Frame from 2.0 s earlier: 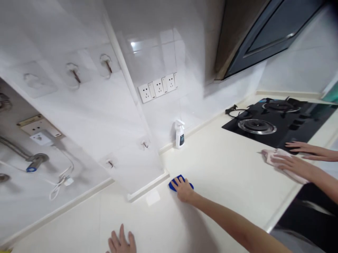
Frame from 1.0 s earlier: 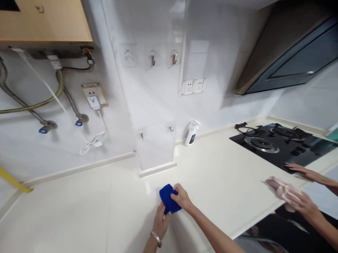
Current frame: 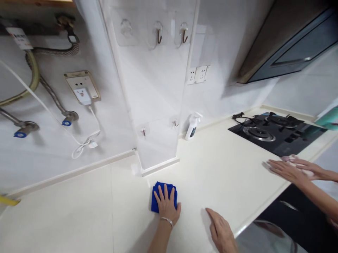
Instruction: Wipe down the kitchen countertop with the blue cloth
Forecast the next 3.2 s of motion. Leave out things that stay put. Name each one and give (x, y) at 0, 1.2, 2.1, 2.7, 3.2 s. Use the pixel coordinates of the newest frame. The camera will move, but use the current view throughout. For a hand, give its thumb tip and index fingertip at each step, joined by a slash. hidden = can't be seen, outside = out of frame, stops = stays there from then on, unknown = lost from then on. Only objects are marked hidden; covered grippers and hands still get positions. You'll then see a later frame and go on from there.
blue cloth: (164, 197) (128, 193) (128, 162) (128, 180) (148, 201)
left hand: (179, 203)/(174, 187) (136, 188)/(131, 179) (134, 156)/(133, 155) (137, 175)/(135, 169) (159, 198)/(157, 187)

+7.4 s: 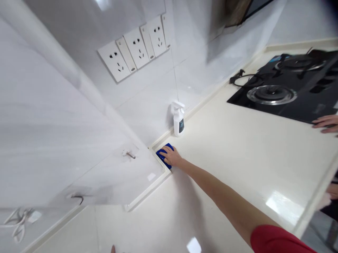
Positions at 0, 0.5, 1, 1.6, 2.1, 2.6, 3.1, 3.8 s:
blue cloth: (166, 155) (180, 205) (166, 246) (121, 230) (116, 202) (115, 194) (126, 239) outside
right hand: (164, 159)/(160, 153) (176, 216)/(171, 197) (221, 252)/(209, 236) outside unknown

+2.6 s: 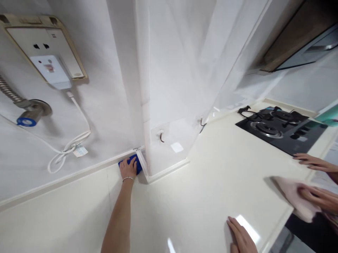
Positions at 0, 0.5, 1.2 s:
blue cloth: (130, 165) (143, 203) (159, 236)
left hand: (135, 162)/(134, 157) (147, 200)/(147, 191) (176, 248)/(166, 225)
right hand: (233, 242)/(228, 222) (233, 241)/(231, 223) (229, 234)/(225, 219)

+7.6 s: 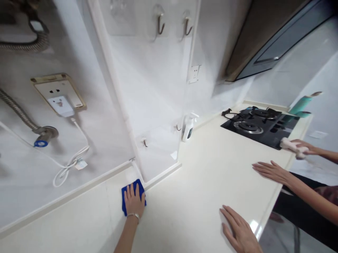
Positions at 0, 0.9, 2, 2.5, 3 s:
blue cloth: (134, 197) (185, 181) (101, 251) outside outside
left hand: (142, 194)/(136, 185) (196, 183)/(190, 172) (117, 238)/(107, 227) outside/(176, 242) outside/(214, 244)
right hand: (224, 227)/(222, 210) (226, 223)/(223, 208) (228, 227)/(224, 213) (229, 227)/(225, 213) (234, 231)/(227, 216)

